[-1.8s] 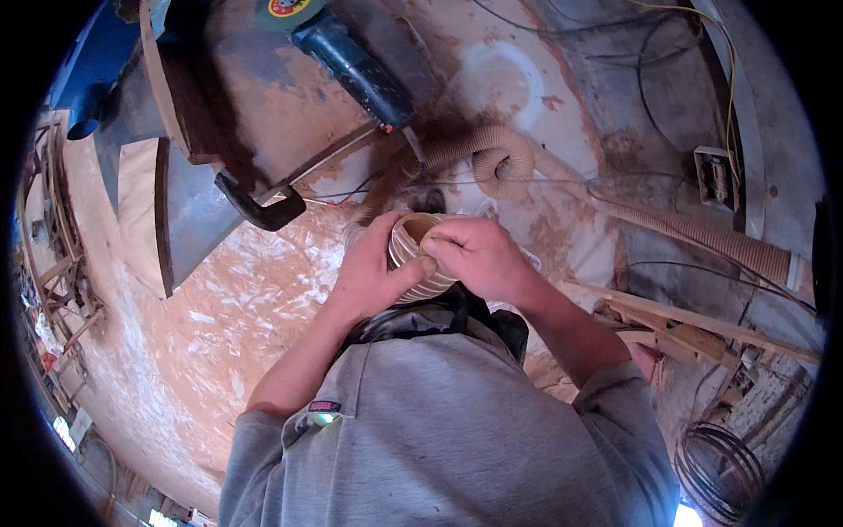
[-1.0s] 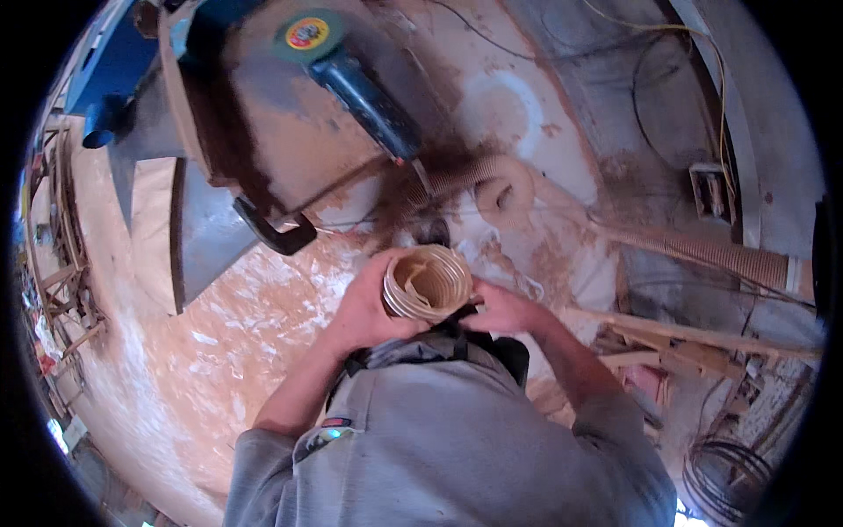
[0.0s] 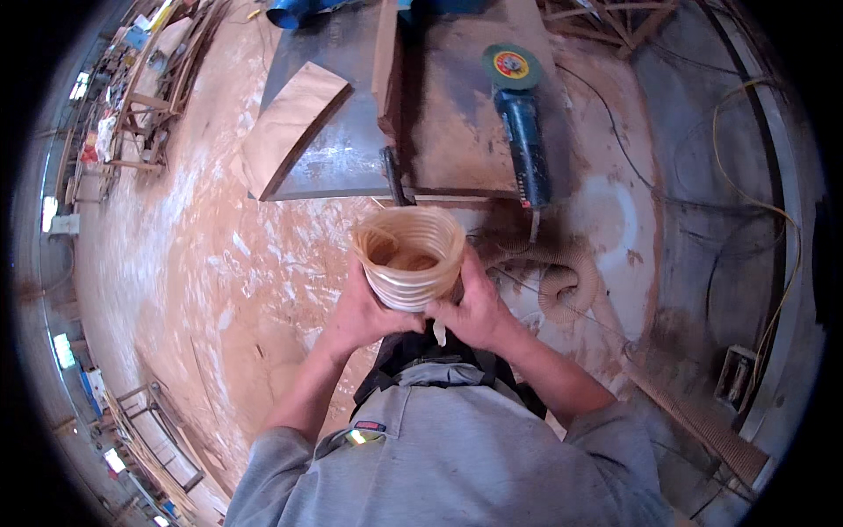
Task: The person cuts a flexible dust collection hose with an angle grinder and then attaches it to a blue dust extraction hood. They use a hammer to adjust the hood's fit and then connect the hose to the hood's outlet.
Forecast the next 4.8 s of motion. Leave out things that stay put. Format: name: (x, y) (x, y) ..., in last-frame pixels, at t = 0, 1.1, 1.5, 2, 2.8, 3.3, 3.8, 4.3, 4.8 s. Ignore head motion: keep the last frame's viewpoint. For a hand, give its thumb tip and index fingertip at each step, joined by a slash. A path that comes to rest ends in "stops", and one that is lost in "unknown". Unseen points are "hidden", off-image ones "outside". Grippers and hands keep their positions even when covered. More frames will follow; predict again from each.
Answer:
ribbed translucent dust hose: (411, 267) (425, 312) (401, 338) (332, 298) (357, 259) (415, 314) (464, 276) (499, 310) (474, 278)
angle grinder with green disc: (520, 129) (520, 137) (342, 116) (358, 95) (365, 101) stops
blue metal dust extraction hood: (306, 8) (306, 8) (306, 8) (306, 8) (306, 8) (306, 8) (306, 8) outside outside
left hand: (428, 325)/(380, 234) (413, 354)/(413, 287) (405, 373)/(387, 316) (333, 335)/(320, 271) (353, 299)/(345, 233) (361, 369)/(386, 269) (259, 10)/outside outside outside
right hand: (421, 304)/(451, 227) (502, 172)/(506, 172) (333, 181)/(357, 166) (344, 125)/(380, 124) (365, 303)/(410, 254) (392, 361)/(459, 285) (442, 308)/(519, 275) (488, 349)/(551, 330) (465, 298)/(533, 286)

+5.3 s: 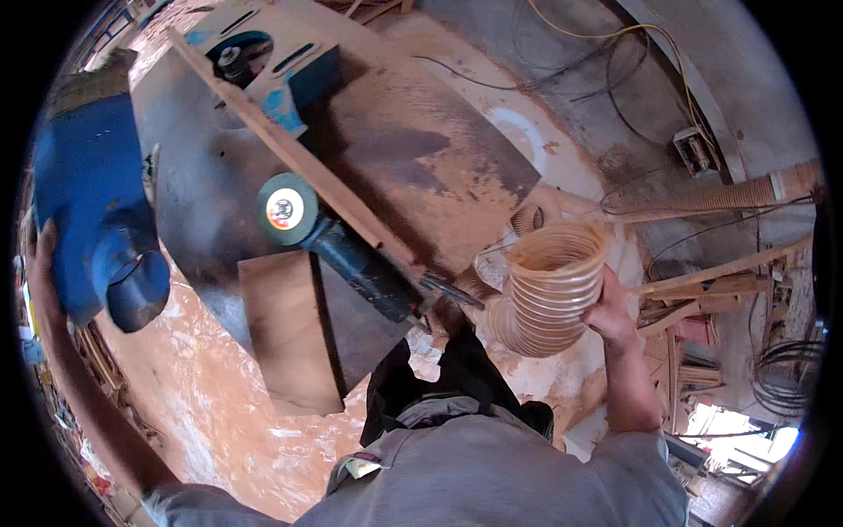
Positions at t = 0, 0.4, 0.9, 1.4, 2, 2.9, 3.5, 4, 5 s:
ribbed translucent dust hose: (549, 290) (604, 269) (622, 269) (567, 260) (543, 252) (538, 255) (541, 249) (564, 248) (557, 235)
blue metal dust extraction hood: (95, 204) (577, 120) (561, 122) (522, 134) (512, 137) (498, 142) (491, 142) stops
left hand: (56, 219)/(48, 203) outside (567, 133)/(527, 71) (543, 140)/(499, 87) (551, 146)/(508, 93) (553, 139)/(509, 94) (550, 256)/(508, 239) (566, 240)/(534, 236) (568, 232)/(525, 234)
right hand: (583, 316)/(570, 252) (636, 287)/(608, 234) (638, 279)/(618, 237) (585, 266)/(558, 231) (558, 262)/(537, 222) (552, 253)/(529, 217) (557, 236)/(532, 210) (561, 211)/(549, 184) (559, 208)/(551, 197)

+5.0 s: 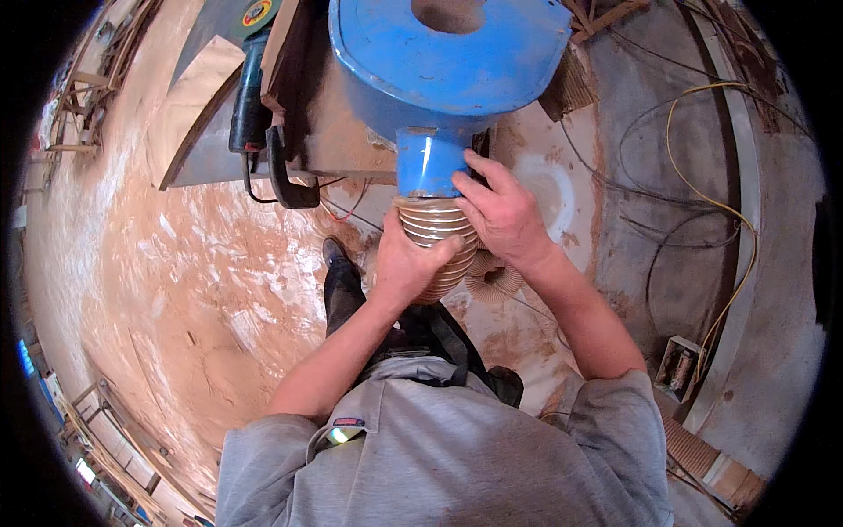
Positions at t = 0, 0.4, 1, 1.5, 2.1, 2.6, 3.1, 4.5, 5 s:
ribbed translucent dust hose: (437, 229) (439, 265) (440, 264) (435, 258) (430, 228) (440, 261) (439, 250) (422, 254) (429, 249)
left hand: (454, 241)/(415, 205) (449, 241)/(426, 218) (443, 230)/(427, 217) (447, 236)/(426, 211) (450, 237)/(416, 212) (453, 237)/(439, 219) (432, 206)/(418, 200) (417, 241)/(375, 226) (415, 232)/(379, 219)
right hand: (462, 202)/(459, 178) (472, 197)/(467, 175) (467, 201)/(463, 177) (462, 199)/(462, 178) (465, 195)/(460, 183) (467, 196)/(462, 192) (459, 193)/(458, 183) (443, 255)/(423, 207) (451, 237)/(430, 196)

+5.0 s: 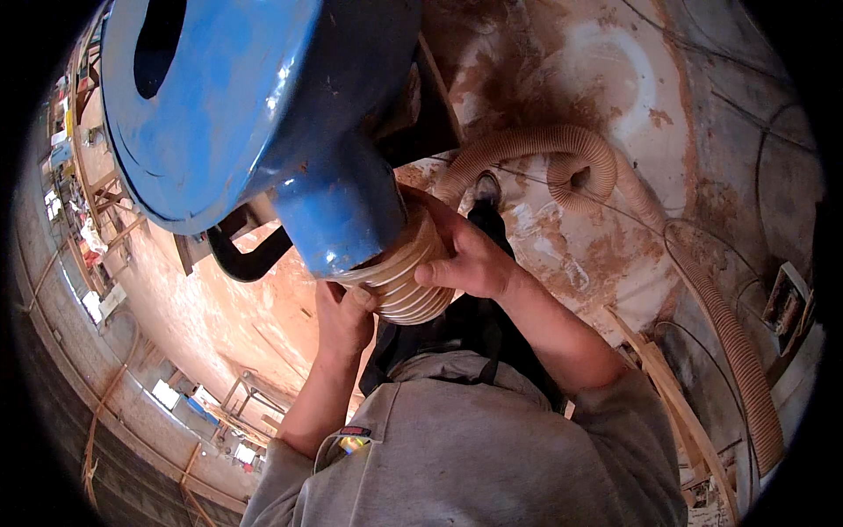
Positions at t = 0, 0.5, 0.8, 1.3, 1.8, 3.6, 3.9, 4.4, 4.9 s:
ribbed translucent dust hose: (403, 279) (399, 287) (395, 286) (393, 281) (403, 281) (397, 278) (412, 272) (420, 269) (444, 260)
left hand: (360, 288)/(353, 240) (338, 281)/(346, 237) (337, 280)/(321, 231) (346, 289)/(323, 274) (355, 291)/(360, 289) (335, 249)/(303, 215) (379, 242)/(379, 211) (379, 243)/(387, 212) (379, 226)/(402, 200)
right hand: (410, 276)/(396, 193) (396, 267)/(387, 189) (388, 271)/(388, 179) (395, 274)/(389, 176) (390, 279)/(386, 178) (383, 210)/(379, 192) (405, 203)/(400, 189) (412, 202)/(409, 192) (445, 170)/(437, 175)

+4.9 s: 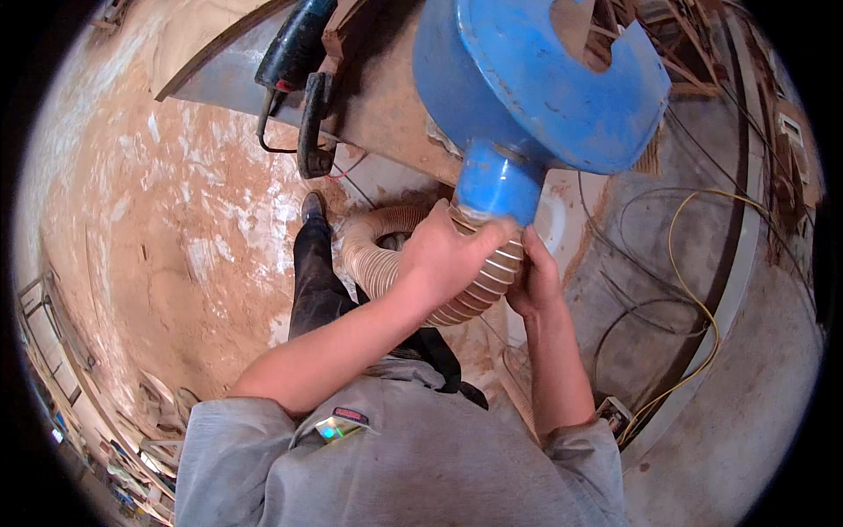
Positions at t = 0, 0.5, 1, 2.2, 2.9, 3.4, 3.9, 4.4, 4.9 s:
ribbed translucent dust hose: (481, 274) (470, 268) (480, 254) (383, 263) (385, 249) (380, 240) (474, 267) (463, 258) (444, 250)
blue metal dust extraction hood: (533, 86) (533, 86) (533, 86) (533, 86) (533, 86) (533, 86) (506, 86) (543, 83) (542, 64)
left hand: (505, 228)/(469, 219) (489, 223)/(471, 202) (492, 263)/(481, 220) (495, 267)/(476, 223) (491, 267)/(475, 214) (487, 259)/(474, 216) (496, 243)/(475, 215) (472, 222)/(462, 202) (431, 191)/(427, 185)
right hand: (526, 225)/(493, 221) (517, 220)/(494, 212) (529, 224)/(507, 221) (543, 259)/(520, 237) (521, 239)/(543, 222) (525, 150)/(589, 37) (524, 146)/(572, 48) (524, 128)/(590, 50) (484, 222)/(474, 196)

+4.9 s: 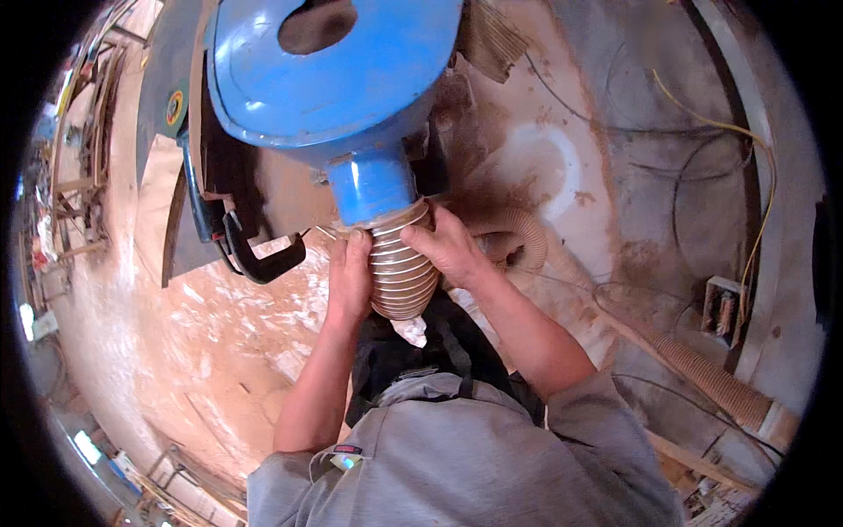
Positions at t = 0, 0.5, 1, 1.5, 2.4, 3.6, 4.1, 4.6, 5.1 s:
ribbed translucent dust hose: (400, 266) (398, 271) (394, 261) (398, 270) (403, 260) (406, 281) (401, 290) (402, 287) (408, 273)
left hand: (357, 230)/(365, 222) (362, 220)/(341, 215) (367, 228)/(337, 221) (358, 216)/(333, 220) (361, 209)/(359, 205) (411, 316)/(392, 259) (405, 315)/(379, 270) (411, 301)/(385, 263) (396, 282)/(372, 249)
right hand: (399, 227)/(396, 206) (386, 231)/(396, 211) (413, 223)/(384, 210) (394, 217)/(382, 212) (414, 208)/(380, 211) (442, 278)/(410, 229) (422, 287)/(413, 238) (410, 282)/(423, 237) (422, 265)/(432, 227)

